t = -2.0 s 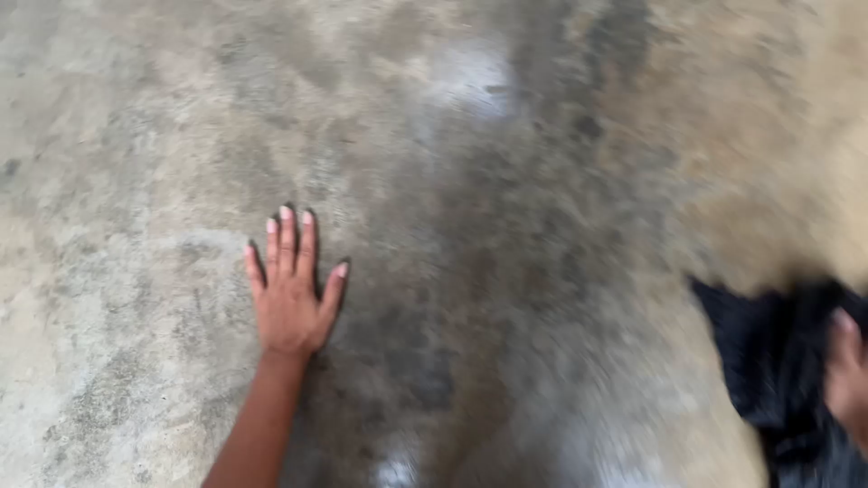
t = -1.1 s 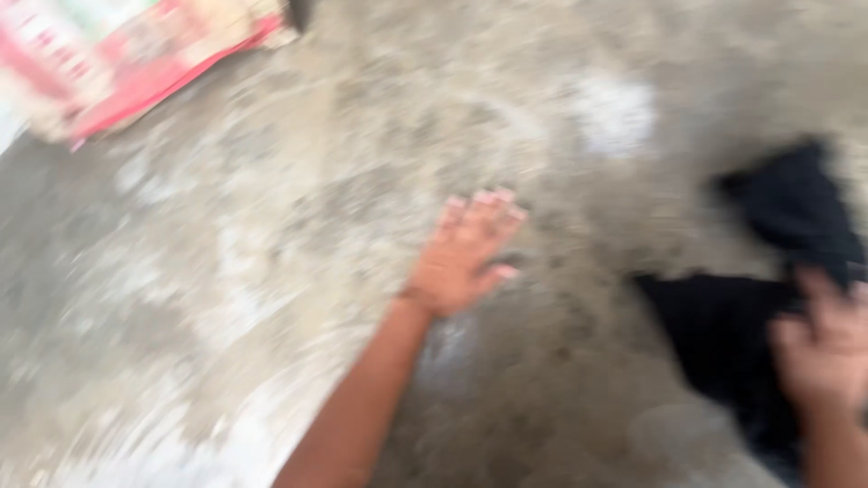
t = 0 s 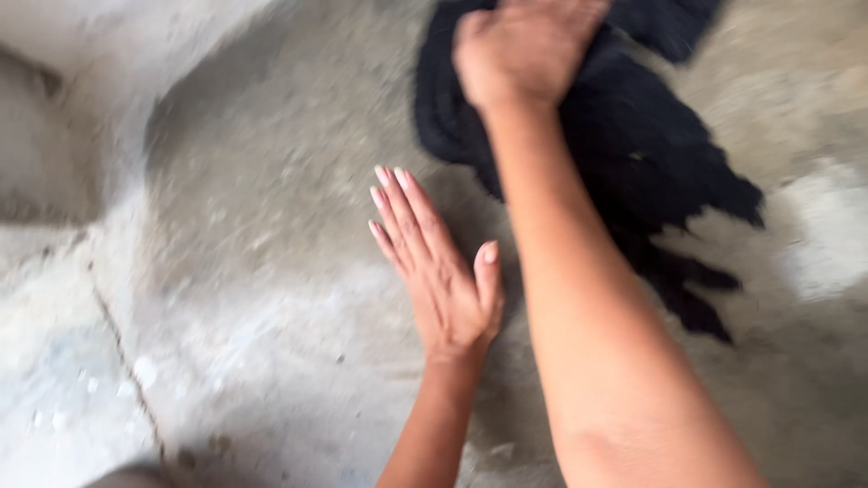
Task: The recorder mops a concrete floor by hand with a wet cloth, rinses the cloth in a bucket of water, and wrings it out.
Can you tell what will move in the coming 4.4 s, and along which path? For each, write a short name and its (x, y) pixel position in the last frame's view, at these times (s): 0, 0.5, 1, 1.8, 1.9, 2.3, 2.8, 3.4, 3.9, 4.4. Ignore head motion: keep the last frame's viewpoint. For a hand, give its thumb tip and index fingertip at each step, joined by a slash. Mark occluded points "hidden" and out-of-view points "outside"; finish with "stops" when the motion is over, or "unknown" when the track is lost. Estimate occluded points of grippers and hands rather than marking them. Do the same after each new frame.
black ragged cloth: (617, 142) (519, 274) outside outside outside outside outside outside outside outside
left hand: (495, 236)/(409, 177) (568, 409)/(511, 331) (527, 369)/(453, 323) outside outside outside/(464, 433) outside/(590, 473) outside/(563, 436) (516, 445)/(544, 402) outside
right hand: (490, 7)/outside (491, 330)/(454, 293) outside outside outside (578, 475)/(603, 438) outside outside outside outside

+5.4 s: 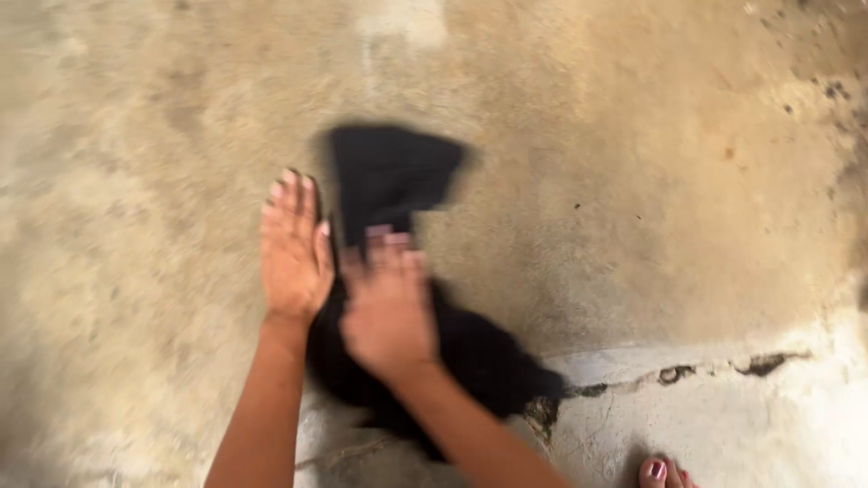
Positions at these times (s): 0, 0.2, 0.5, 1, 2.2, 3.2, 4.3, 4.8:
black ragged cloth: (414, 305) (375, 322) (560, 362) (564, 203) (753, 339) (350, 290) (107, 474) (236, 348)
left hand: (313, 228)/(298, 190) (227, 281)/(196, 242) (210, 314)/(166, 269) (210, 320)/(161, 277) (420, 270)/(385, 221) (332, 321)/(250, 292) outside (56, 407)/(71, 384)
right hand: (367, 306)/(371, 249) (346, 319)/(333, 269) (607, 387)/(601, 355) (500, 161)/(543, 110) (819, 275)/outside (318, 323)/(287, 288) (122, 412)/(72, 358) (369, 218)/(357, 190)

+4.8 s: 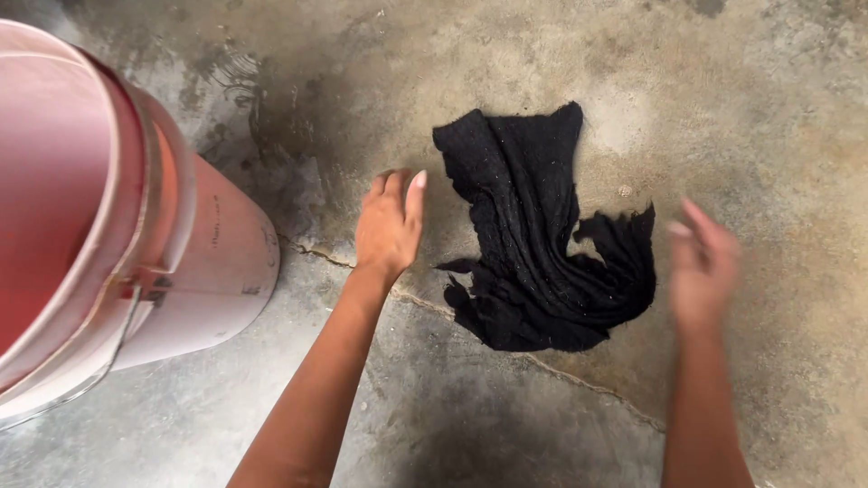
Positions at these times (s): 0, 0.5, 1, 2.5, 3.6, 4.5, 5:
black ragged cloth: (536, 237) (592, 367) (747, 285) hidden (505, 204) (529, 169) (529, 169)
pink plastic bucket: (102, 224) (102, 224) (102, 224) (102, 224) (102, 224) (41, 276) outside
left hand: (420, 177)/(407, 172) (431, 175)/(403, 138) (444, 176)/(422, 125) (533, 120)/(511, 76) (361, 162)/(353, 117) (203, 361)/(174, 366) outside
right hand: (672, 230)/(682, 205) (587, 343)/(601, 298) (761, 223)/(837, 225) unknown

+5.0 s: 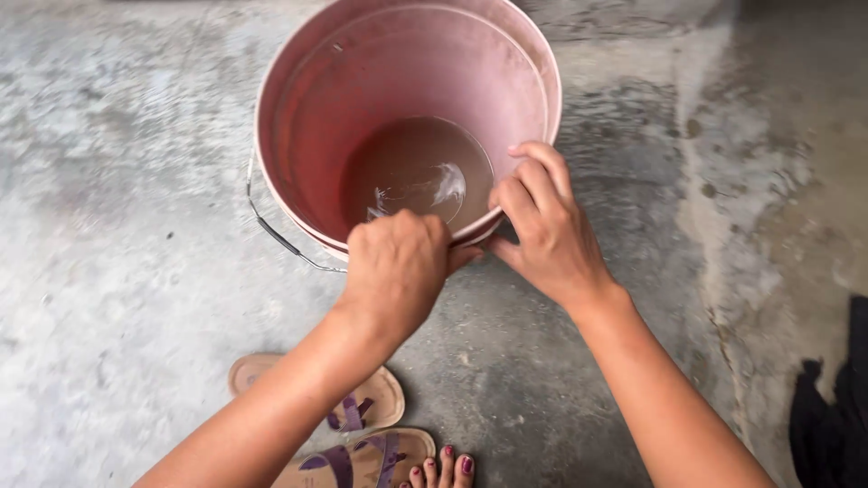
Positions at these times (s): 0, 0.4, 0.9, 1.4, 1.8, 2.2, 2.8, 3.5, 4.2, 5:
black ragged cloth: (834, 420) (834, 420) (834, 420) (835, 398) (732, 231) (746, 118) (669, 84) (757, 267) (516, 182) (566, 290)
pink plastic bucket: (407, 129) (205, 120) (275, 179) stops
left hand: (480, 257)/(426, 261) (325, 136)/(316, 144) (601, 240)/(610, 191) (691, 151)/(687, 102) (658, 136)/(641, 90) (658, 130)/(638, 83) (638, 138)/(615, 93) (649, 140)/(640, 92) (465, 171)/(440, 145) (562, 192)/(558, 150)
right hand: (490, 234)/(498, 204) (390, 152)/(338, 93) (817, 344)/(844, 313) (838, 327)/outside (769, 157)/(825, 151) (776, 38)/(825, 19) (656, 41)/outside (756, 203)/(792, 158) (481, 131)/(493, 88) (589, 242)/(624, 211)

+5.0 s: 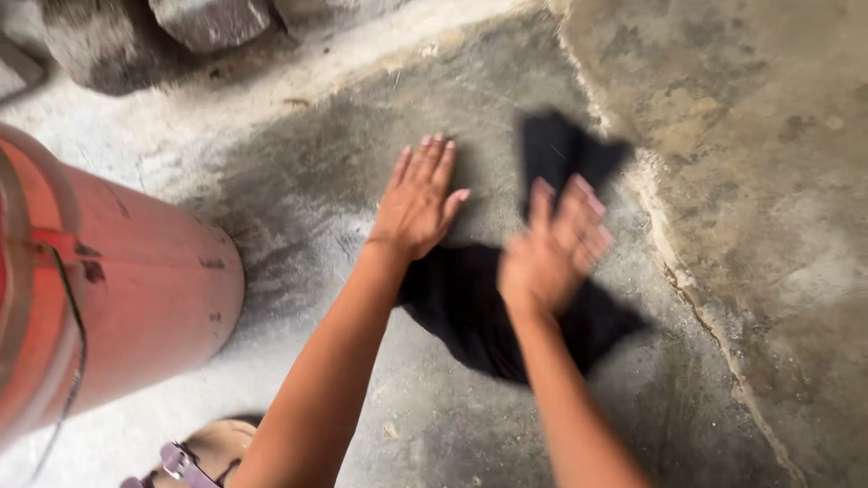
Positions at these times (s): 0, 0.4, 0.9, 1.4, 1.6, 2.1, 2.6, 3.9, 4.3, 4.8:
black ragged cloth: (522, 285) (472, 328) (491, 272) (488, 219) (384, 188) (444, 315) outside outside outside outside
left hand: (462, 187)/(441, 138) (450, 162)/(463, 120) (412, 144)/(400, 100) (293, 93)/(283, 64) (275, 83)/(265, 59) (522, 183)/(533, 149) (628, 280)/(659, 240) outside outside outside
right hand: (517, 232)/(543, 183) (436, 286)/(451, 232) (521, 233)/(554, 197) (439, 142)/(486, 111) (325, 145)/(339, 99) (435, 279)/(464, 246) (569, 428)/(630, 416) outside outside outside

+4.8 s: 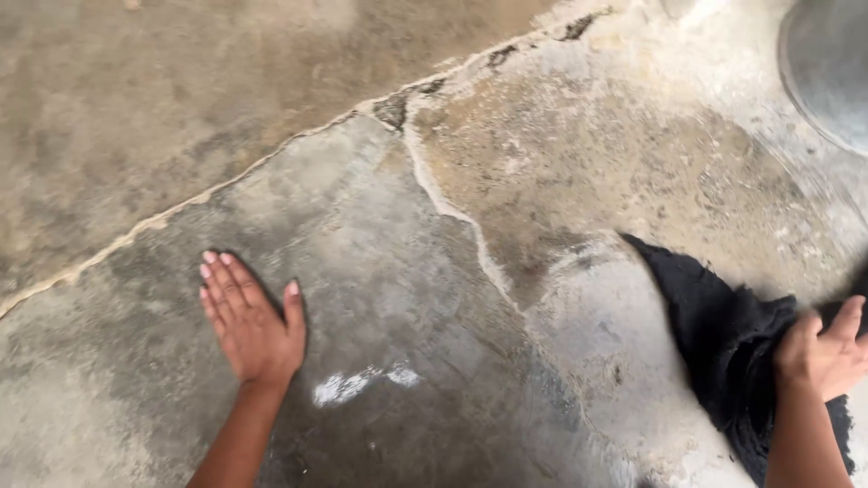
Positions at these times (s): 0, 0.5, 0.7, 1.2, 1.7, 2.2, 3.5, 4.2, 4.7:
black ragged cloth: (753, 359) (608, 161) (507, 248) (562, 391) (436, 233) (254, 395) outside outside outside
left hand: (292, 282)/(220, 254) (295, 277)/(223, 249) (295, 283)/(224, 254) (287, 322)/(227, 284) (148, 457)/(71, 477) (88, 475)/(24, 487) outside outside outside
right hand: (809, 310)/(855, 293) (559, 94)/(593, 51) (426, 243)/(435, 172) (560, 356)/(555, 305) (391, 192)/(408, 144) (227, 388)/(193, 347) outside/(102, 473) outside outside

